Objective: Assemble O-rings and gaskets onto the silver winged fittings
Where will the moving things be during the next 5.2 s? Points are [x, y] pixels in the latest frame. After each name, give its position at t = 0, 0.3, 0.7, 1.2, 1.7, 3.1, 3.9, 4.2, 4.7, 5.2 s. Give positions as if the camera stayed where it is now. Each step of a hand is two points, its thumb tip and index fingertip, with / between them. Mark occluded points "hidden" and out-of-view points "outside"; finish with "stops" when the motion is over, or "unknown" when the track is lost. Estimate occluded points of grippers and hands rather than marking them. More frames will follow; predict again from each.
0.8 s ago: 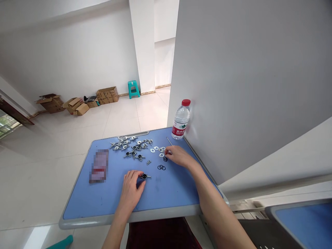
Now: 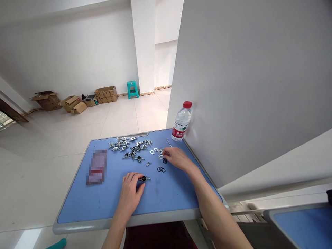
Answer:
small silver lever piece: hidden hidden hidden [148, 145] [147, 146] [146, 178] hidden hidden hidden hidden
right hand: [167, 156]/[163, 158] [168, 157]/[165, 160] [167, 157]/[164, 159] [149, 148]/[146, 147] [147, 150]/[146, 149] [151, 178]/[152, 182] [165, 156]/[163, 159] [166, 156]/[163, 156] [166, 156]/[163, 156] [167, 163]/[165, 163]

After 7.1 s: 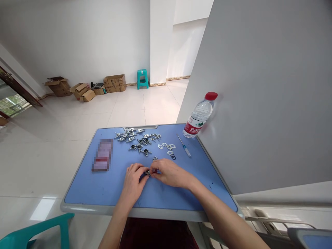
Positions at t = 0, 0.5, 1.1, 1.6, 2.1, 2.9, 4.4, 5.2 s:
silver oval gasket: [170, 152] [170, 152] [170, 152] [170, 152] [170, 152] [169, 153] [154, 173] [151, 170]
small blue-handled screwdriver: [157, 172] [160, 165] [163, 159] hidden hidden hidden [162, 168] hidden
right hand: [155, 173]/[153, 178] [153, 170]/[151, 174] [158, 158]/[155, 160] [171, 145]/[168, 147] [172, 152]/[170, 150] [171, 154]/[170, 155] [159, 173]/[158, 178] [154, 169]/[155, 174]

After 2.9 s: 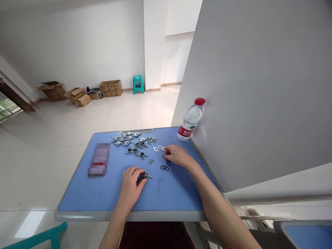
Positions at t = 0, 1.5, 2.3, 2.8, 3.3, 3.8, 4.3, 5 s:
silver oval gasket: [164, 156] [150, 175] [147, 172] stops
right hand: [167, 156]/[166, 157] [155, 175]/[154, 180] [151, 172]/[151, 177] [155, 173]/[154, 176] [156, 175]/[154, 179] [155, 177]/[156, 181] stops

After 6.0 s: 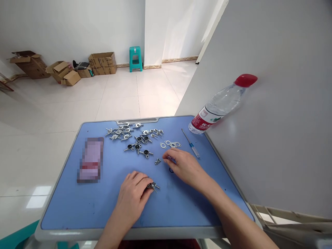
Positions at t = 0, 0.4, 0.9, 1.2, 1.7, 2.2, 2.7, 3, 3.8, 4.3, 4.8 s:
small silver screw: [159, 160] [159, 160] [156, 178] [153, 184] [153, 185] hidden hidden hidden hidden hidden hidden
small blue-handled screwdriver: [172, 159] [168, 160] [164, 176] [163, 183] [165, 173] [168, 163] [163, 176] [160, 177] [157, 179] [158, 181] [157, 182]
right hand: [167, 159]/[163, 161] [164, 159]/[161, 162] [159, 178]/[157, 182] [159, 183]/[158, 189] [159, 181]/[161, 190] [162, 163]/[160, 171] [158, 170]/[163, 182] [156, 173]/[160, 184] [155, 180]/[146, 182] [158, 183]/[149, 182] [155, 184]/[144, 178]

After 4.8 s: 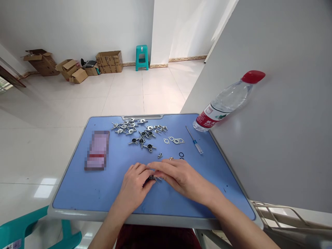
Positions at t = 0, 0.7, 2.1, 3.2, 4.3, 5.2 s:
small blue-handled screwdriver: [159, 171] [162, 169] [172, 161] [161, 161] hidden hidden
left hand: [153, 177]/[156, 177] [153, 177]/[157, 176] [152, 177]/[156, 177] [152, 190]/[156, 189] [139, 164]/[142, 165] [151, 177]/[157, 165]
right hand: [158, 172]/[147, 167] [162, 171]/[151, 164] [168, 157]/[163, 155] [159, 155]/[158, 158] [174, 144]/[169, 147] [166, 152]/[163, 155]

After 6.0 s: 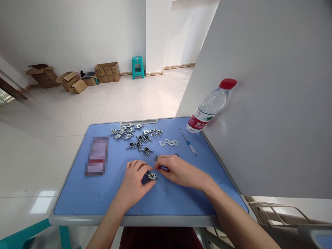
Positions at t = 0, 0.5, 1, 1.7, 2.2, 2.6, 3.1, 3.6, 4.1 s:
small silver screw: [156, 169] [154, 173] [152, 173] [153, 175] hidden hidden hidden hidden hidden
small blue-handled screwdriver: hidden hidden hidden hidden [167, 164] [160, 165] [158, 167] [159, 167] [156, 170]
right hand: [159, 169]/[157, 175] [160, 172]/[157, 178] [160, 173]/[155, 176] [158, 174]/[158, 181] [160, 155]/[154, 155] [157, 163]/[157, 169] [155, 166]/[156, 174] [155, 166]/[156, 172] [153, 169]/[151, 175]

